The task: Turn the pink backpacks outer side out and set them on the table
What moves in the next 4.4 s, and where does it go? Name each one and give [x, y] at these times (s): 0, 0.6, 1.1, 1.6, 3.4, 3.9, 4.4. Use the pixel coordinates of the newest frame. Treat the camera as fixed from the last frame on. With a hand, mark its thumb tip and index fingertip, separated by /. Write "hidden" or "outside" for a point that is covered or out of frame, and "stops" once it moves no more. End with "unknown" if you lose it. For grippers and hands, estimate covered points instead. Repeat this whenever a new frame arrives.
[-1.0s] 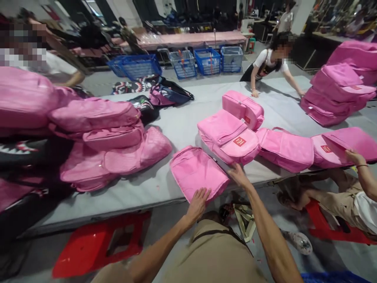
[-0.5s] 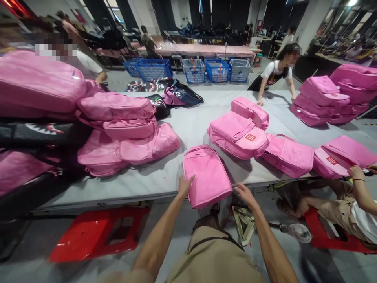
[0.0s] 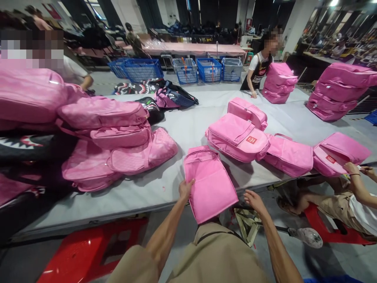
pink backpack with checkered back panel: [212, 177] [216, 169] [213, 166] [209, 172] [203, 180] [217, 162] [252, 209]
right hand: [244, 192]/[243, 190] [235, 151]/[236, 147] [227, 155]/[227, 157] [224, 161]/[223, 163] [218, 157]/[215, 154] [215, 164]/[213, 156] [277, 220]/[276, 210]

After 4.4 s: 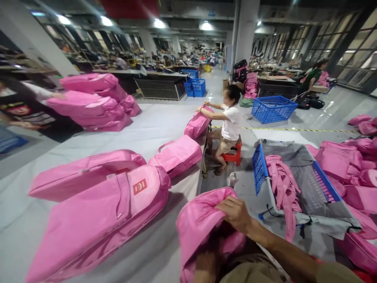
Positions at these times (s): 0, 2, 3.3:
pink backpack with checkered back panel: [209, 230] [233, 184] [231, 194]
left hand: [221, 256]/[225, 244] [226, 165]/[223, 176] [213, 180]/[210, 187]
right hand: [217, 218]/[213, 209] [230, 160]/[237, 167] [242, 164]/[247, 174]

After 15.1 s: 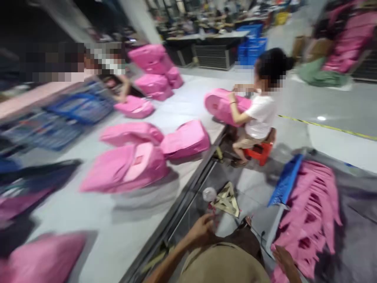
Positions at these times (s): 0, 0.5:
left hand: [216, 223]/[214, 219] [145, 189]/[143, 187]

